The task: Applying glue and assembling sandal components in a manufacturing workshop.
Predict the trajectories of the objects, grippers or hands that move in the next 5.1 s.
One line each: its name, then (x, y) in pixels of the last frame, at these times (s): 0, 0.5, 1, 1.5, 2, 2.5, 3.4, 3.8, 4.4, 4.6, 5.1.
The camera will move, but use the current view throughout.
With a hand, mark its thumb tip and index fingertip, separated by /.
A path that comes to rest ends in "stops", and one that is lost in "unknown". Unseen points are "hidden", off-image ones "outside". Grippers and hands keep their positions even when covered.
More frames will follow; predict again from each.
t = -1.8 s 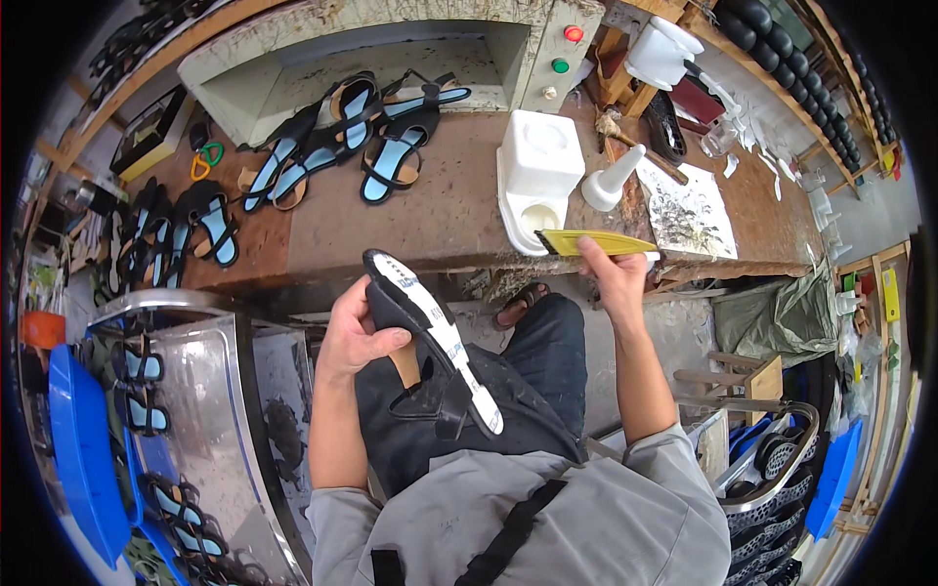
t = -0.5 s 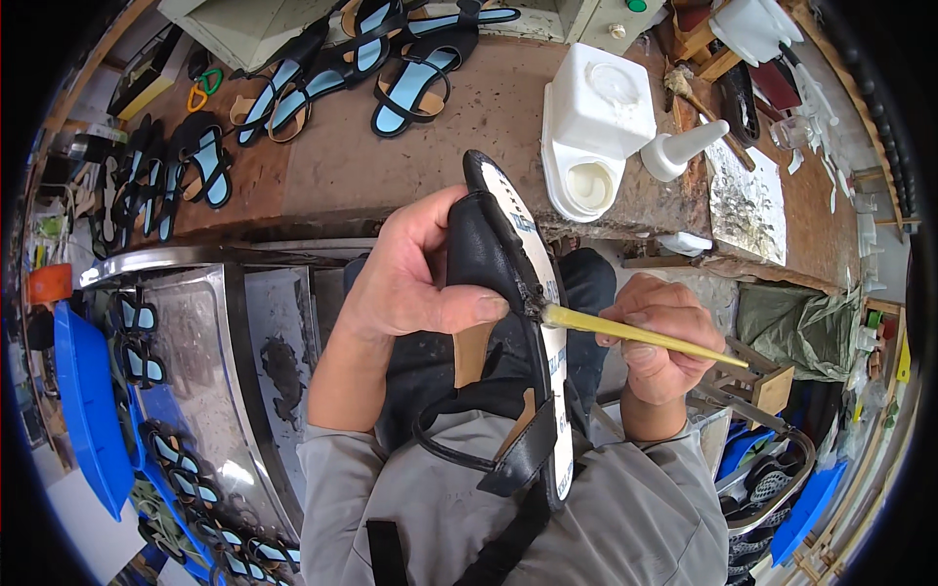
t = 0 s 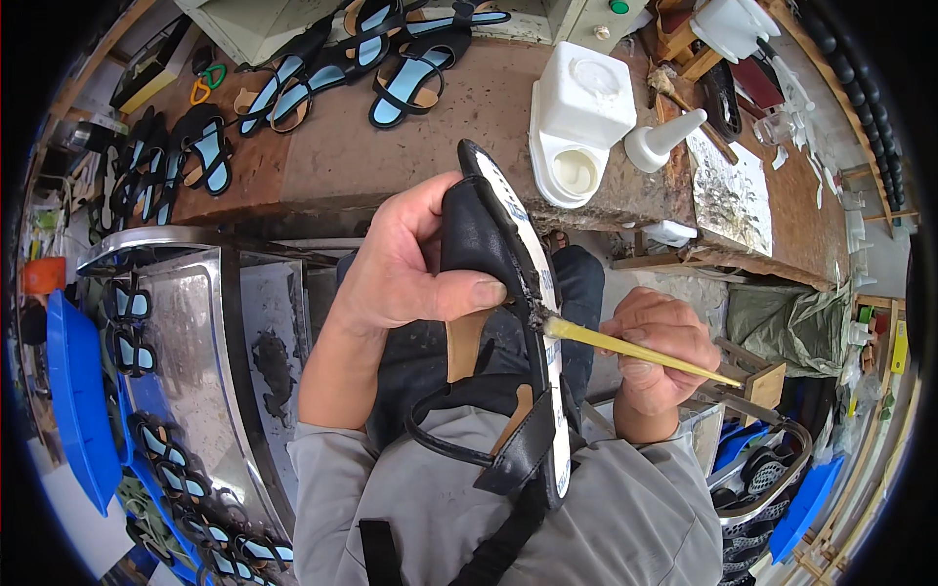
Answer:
yellow glue brush: (627, 349) (629, 396) (645, 359) (659, 356) (620, 345) (643, 287) (562, 332) (564, 333) (594, 309) (583, 331) (596, 408)
black sandal with blue-printed white sole: (510, 315) (513, 324) (515, 334) (511, 348) (496, 339) (363, 251) (388, 191) (378, 226) (443, 247) (428, 251) (418, 264)
left hand: (499, 294)/(506, 207) (499, 296)/(503, 216) (506, 325)/(511, 236) (493, 325)/(505, 234) (448, 367)/(477, 210) (289, 268)/(261, 146) (428, 312)/(456, 190) (456, 329)/(465, 311) (457, 342)/(470, 346) (457, 350)/(465, 348) (449, 374)/(449, 368)
right hand: (610, 361)/(626, 335) (615, 405)/(627, 380) (629, 369)/(646, 341) (643, 383)/(653, 348) (606, 369)/(601, 346) (634, 273)/(615, 268) (538, 308)/(524, 324) (539, 313)/(530, 330) (593, 319)/(594, 289) (570, 347)/(575, 317) (582, 417)/(589, 389)

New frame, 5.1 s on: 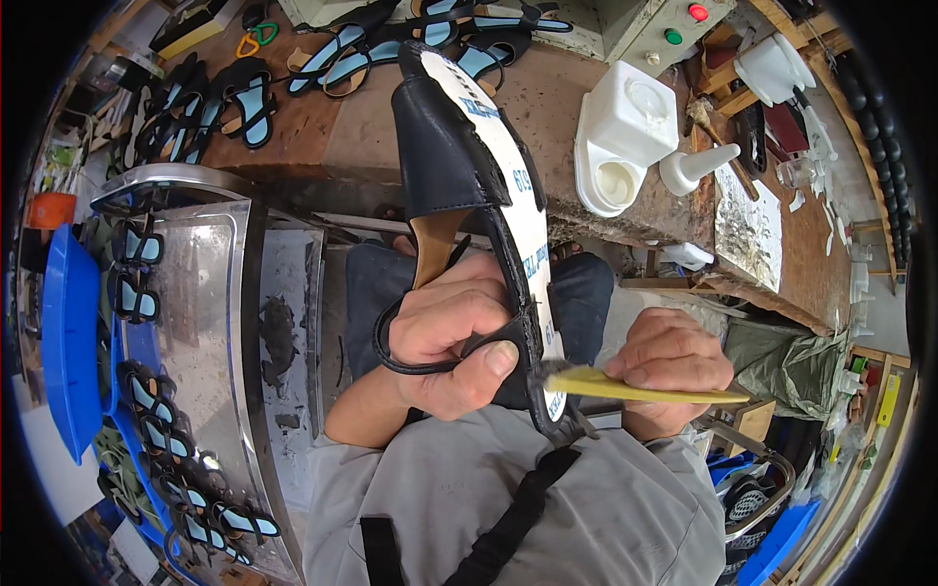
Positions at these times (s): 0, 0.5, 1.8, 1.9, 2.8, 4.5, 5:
yellow glue brush: (638, 390) (636, 401) (589, 323) (597, 277) outside (716, 173) (513, 195)
black sandal with blue-printed white sole: (491, 234) (477, 245) (490, 168) (498, 125) hidden hidden hidden
black sandal with black-stamped white sole: (437, 21) (437, 21) (437, 21) (437, 21) (437, 21) outside (483, 364)
left hand: (509, 343)/(505, 339) (496, 368)/(489, 365) (495, 315)/(493, 293) (484, 286)/(504, 210) unknown
right hand: (623, 398)/(633, 371) (622, 417)/(627, 389) (573, 314)/(566, 304) (581, 268)/(573, 263) unknown

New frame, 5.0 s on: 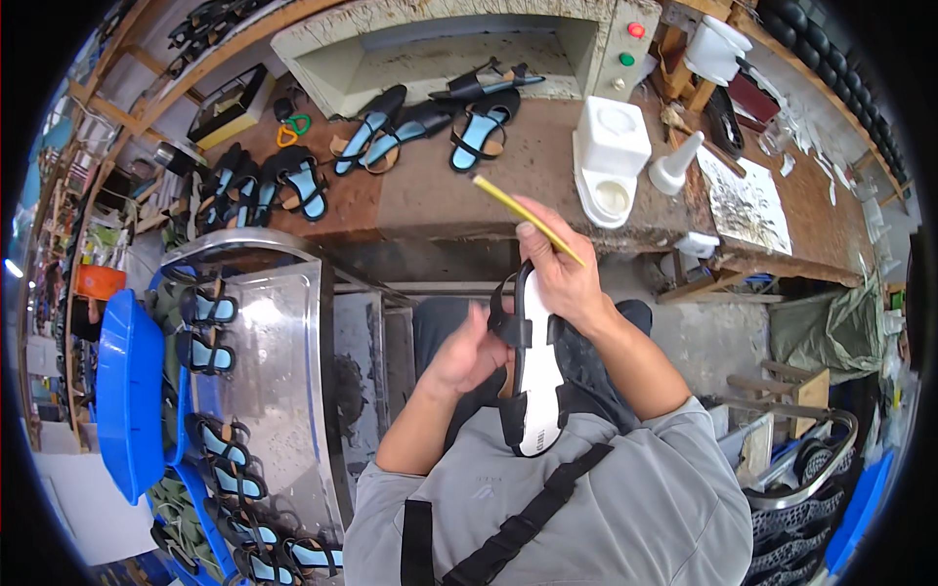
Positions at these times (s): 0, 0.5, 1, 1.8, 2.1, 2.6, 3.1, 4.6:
yellow glue brush: (528, 217) (559, 232) (640, 210) (615, 230) (610, 264) (649, 247) (632, 303) (658, 334)
black sandal with black-stamped white sole: (533, 359) (551, 354) (520, 271) (550, 246) (548, 265) (565, 288) stops
left hand: (474, 302)/(527, 308) (525, 324)/(566, 332) (490, 245)/(521, 255) (519, 219)/(564, 239) (518, 237)/(562, 247) (536, 266)/(569, 253) (520, 248)/(578, 256) (515, 255)/(571, 258)
right hand: (516, 234)/(514, 202) (557, 243)/(555, 215) (635, 206)/(632, 205) (610, 235)/(612, 223) (601, 273)/(609, 254) (642, 254)/(643, 235) (625, 313)/(634, 294) (653, 344)/(652, 327)

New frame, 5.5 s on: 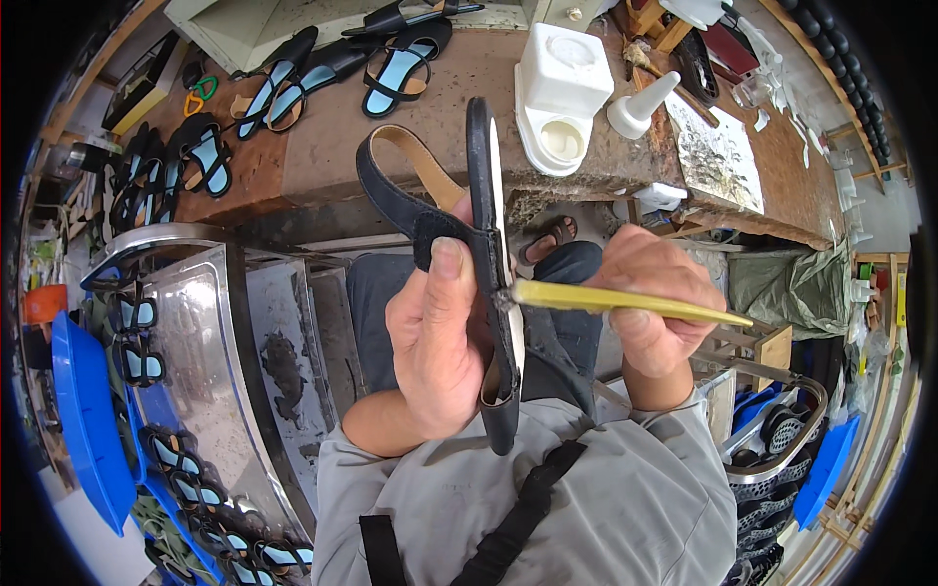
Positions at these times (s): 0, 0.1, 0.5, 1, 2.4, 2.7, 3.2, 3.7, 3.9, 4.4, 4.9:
yellow glue brush: (623, 303) (621, 314) (633, 304) (631, 360) (603, 281) (581, 250) (596, 157) (617, 167) (606, 177) (635, 280) (645, 347)
black sandal with black-stamped white sole: (491, 272) (489, 273) (490, 276) (481, 277) (464, 191) (406, 217) (451, 176) (487, 162) (495, 172) (507, 215) (514, 239)
left hand: (409, 237)/(508, 224) (404, 241)/(502, 227) (416, 238)/(507, 234) (405, 234)/(499, 229) (387, 230)/(456, 185) (466, 303)/(466, 278) (469, 245)/(472, 227) (493, 248)/(504, 228) (513, 284)/(527, 252) (519, 350)/(540, 321) (523, 372)/(534, 342)
right hand: (605, 313)/(615, 290) (605, 320)/(614, 298) (610, 322)/(621, 290) (609, 379)/(614, 354) (597, 247)/(569, 259) (578, 216)/(556, 241) (587, 155)/(583, 152) (612, 160)/(608, 159) (603, 179)/(597, 169) (622, 292)/(627, 266) (635, 361)/(642, 332)

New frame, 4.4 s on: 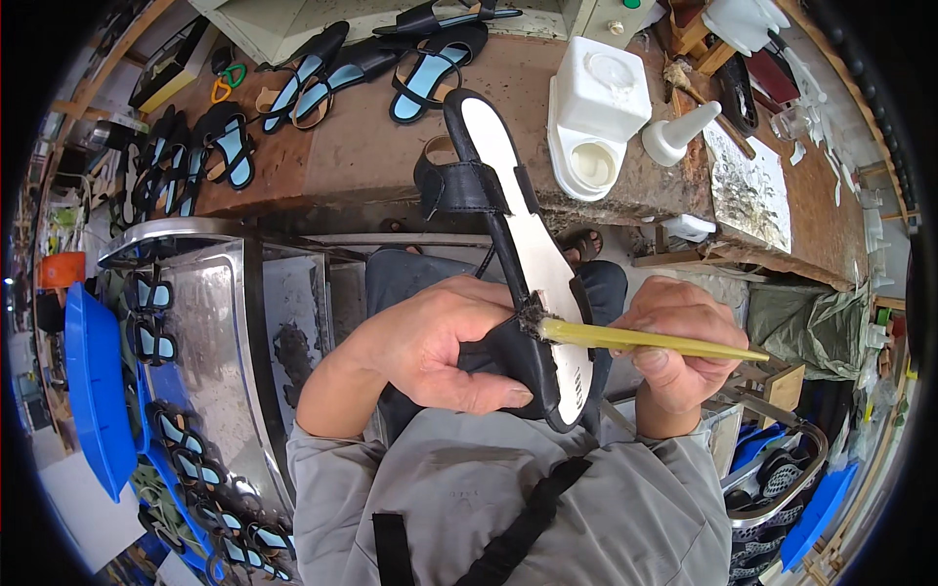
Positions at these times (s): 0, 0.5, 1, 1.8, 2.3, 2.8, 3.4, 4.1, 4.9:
yellow glue brush: (642, 341) (642, 409) (656, 437) (623, 257) (576, 291) (632, 187) (651, 200) (646, 294) (672, 343)
black sandal with black-stamped white sole: (520, 256) (523, 285) (529, 300) (478, 372) (430, 256) (481, 243) (515, 232) (544, 307) (551, 352)
left hand: (517, 394)/(541, 369) (517, 418)/(532, 390) (516, 431)/(537, 403) (356, 442)/(388, 411) (441, 329)/(387, 264) (447, 230)/(463, 206) (485, 230)/(509, 204) (524, 328)/(553, 269) (514, 363)/(560, 297)
right hand: (626, 353)/(636, 326) (628, 422)/(641, 394) (649, 458)/(655, 434) (610, 225)/(581, 238) (576, 239)/(554, 252) (618, 185)/(616, 180) (638, 192)/(636, 194) (621, 303)/(635, 277) (651, 363)/(655, 333)

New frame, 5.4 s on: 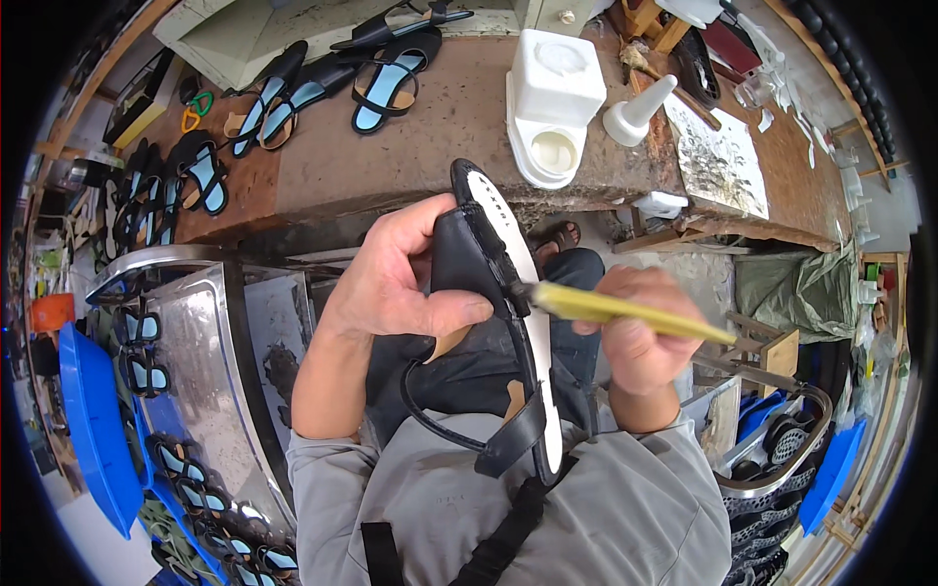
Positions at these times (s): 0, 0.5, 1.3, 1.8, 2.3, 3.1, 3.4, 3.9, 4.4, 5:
yellow glue brush: (627, 312) (612, 344) (625, 390) (646, 350) (631, 304) (553, 304) (568, 286) (558, 288) (547, 257) (548, 261)
black sandal with black-stamped white sole: (506, 319) (506, 316) (508, 312) (512, 326) (497, 329) (354, 185) (405, 162) (411, 171) (422, 163) (432, 161)
left hand: (485, 327)/(497, 225) (487, 291)/(497, 217) (491, 279)/(499, 206) (496, 299)/(501, 218) (471, 333)/(491, 227) (271, 211)/(238, 105) (393, 315)/(444, 241) (444, 253)/(469, 188) (458, 217)/(476, 194) (457, 214)/(482, 211)
right hand: (605, 331)/(612, 305) (586, 354)/(605, 330) (602, 398)/(617, 371) (626, 367)/(630, 343) (616, 312)/(613, 290) (534, 280)/(519, 297) (550, 254)/(534, 269) (540, 255)/(526, 269) (523, 229)/(510, 242) (521, 236)/(514, 260)

